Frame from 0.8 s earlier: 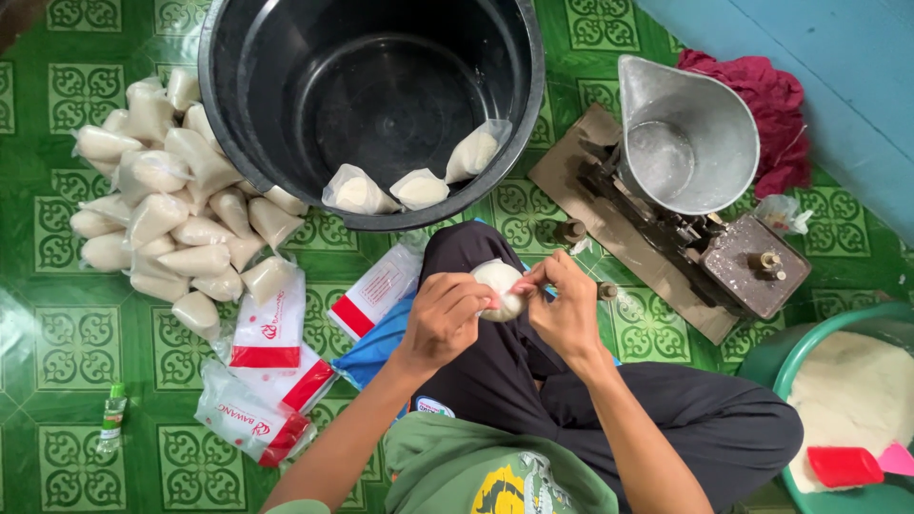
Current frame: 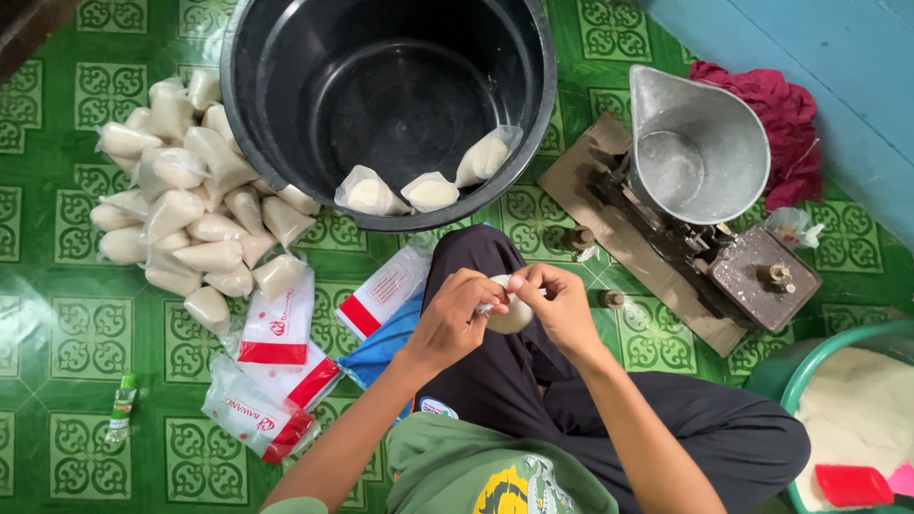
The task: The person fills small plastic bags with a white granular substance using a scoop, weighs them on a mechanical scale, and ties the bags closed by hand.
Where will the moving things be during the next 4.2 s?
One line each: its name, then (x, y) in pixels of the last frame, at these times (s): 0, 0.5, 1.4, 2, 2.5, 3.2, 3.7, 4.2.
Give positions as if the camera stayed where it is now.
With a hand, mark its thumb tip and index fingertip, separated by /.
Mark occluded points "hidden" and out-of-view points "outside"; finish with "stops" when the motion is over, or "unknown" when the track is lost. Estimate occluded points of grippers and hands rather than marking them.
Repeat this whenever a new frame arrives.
left hand: (506, 303)/(491, 310) (511, 302)/(507, 289) (507, 304)/(503, 268) (511, 318)/(501, 275) (512, 314)/(512, 292) (520, 309)/(514, 311) (523, 304)/(509, 307) (503, 284)/(493, 293)
right hand: (509, 283)/(527, 305) (512, 294)/(520, 281) (518, 292)/(517, 287) (533, 304)/(514, 314) (524, 312)/(523, 314) (520, 311)/(525, 321) stops

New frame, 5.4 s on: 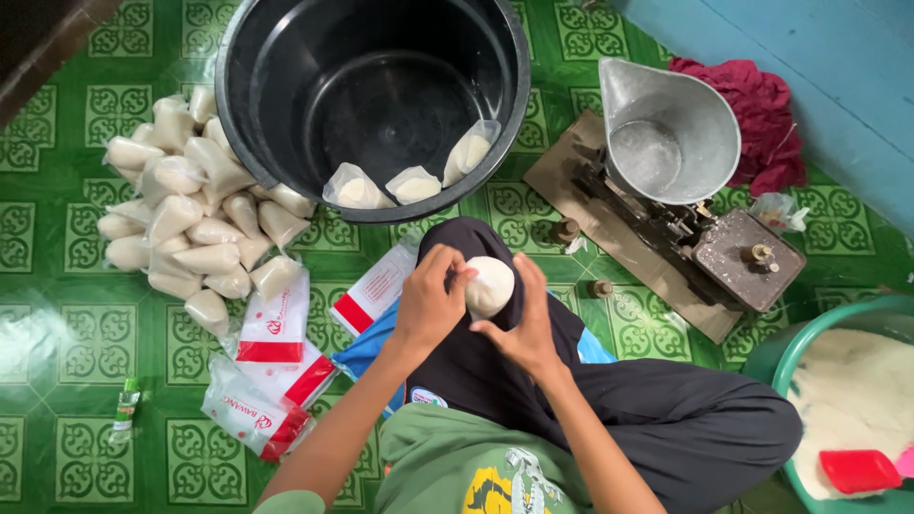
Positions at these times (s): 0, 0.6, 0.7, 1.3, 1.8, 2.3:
small plastic bag filled with white granules: (488, 286) (547, 310) (549, 323) (427, 402) (356, 333) (357, 279)
left hand: (480, 270)/(461, 274) (309, 377)/(301, 381) (302, 412)/(292, 423) (318, 409)/(294, 438) (314, 407)/(289, 429) (315, 393)/(285, 418)
right hand: (469, 326)/(515, 262) (592, 300)/(509, 294) (591, 312)/(515, 312) (460, 435)/(399, 381) (361, 332)/(339, 313) (348, 278)/(365, 265)

